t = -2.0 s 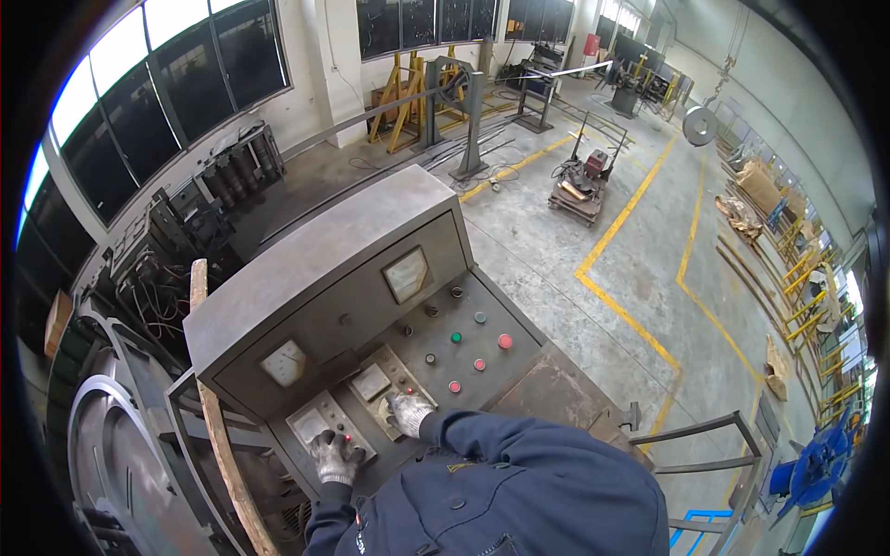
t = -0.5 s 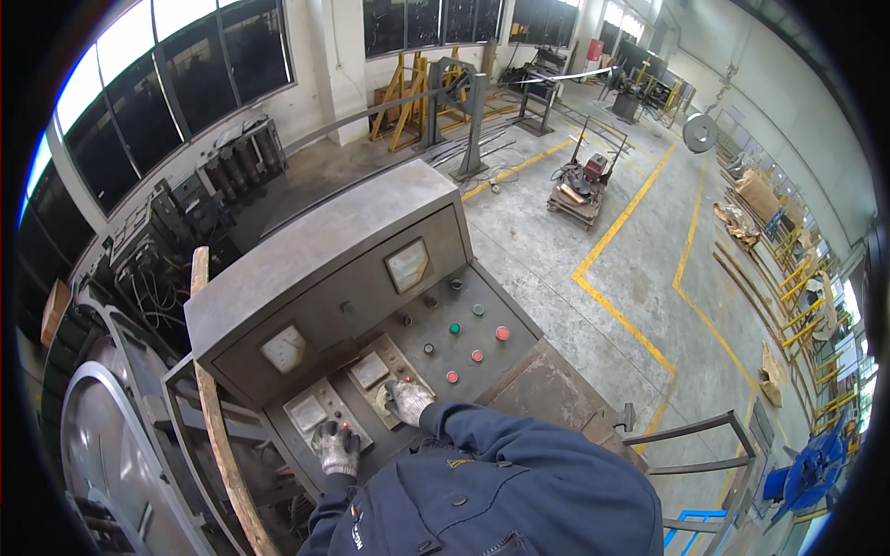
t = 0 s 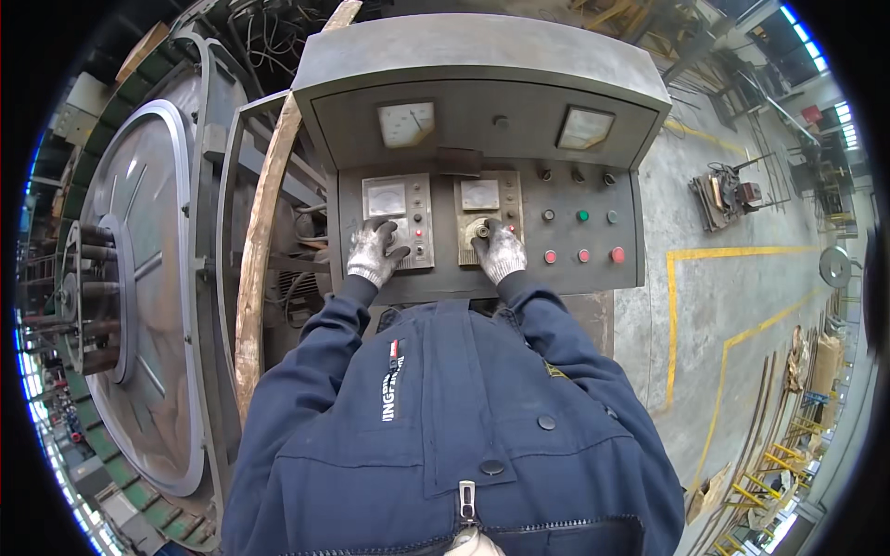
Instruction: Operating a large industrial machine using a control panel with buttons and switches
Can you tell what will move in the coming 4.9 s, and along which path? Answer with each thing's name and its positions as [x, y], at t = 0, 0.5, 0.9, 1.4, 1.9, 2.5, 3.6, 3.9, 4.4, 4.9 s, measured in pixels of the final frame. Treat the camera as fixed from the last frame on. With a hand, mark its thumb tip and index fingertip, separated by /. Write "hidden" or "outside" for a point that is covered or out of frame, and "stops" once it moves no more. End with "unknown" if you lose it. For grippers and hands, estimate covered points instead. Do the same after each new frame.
left hand: [404, 251]/[394, 226] [387, 246]/[380, 232] [386, 243]/[379, 230] [387, 245]/[379, 231] [393, 247]/[384, 233] [401, 243]/[395, 227] [400, 244]/[393, 231] [393, 245]/[386, 239] [385, 243]/[378, 228] [385, 242]/[378, 227]

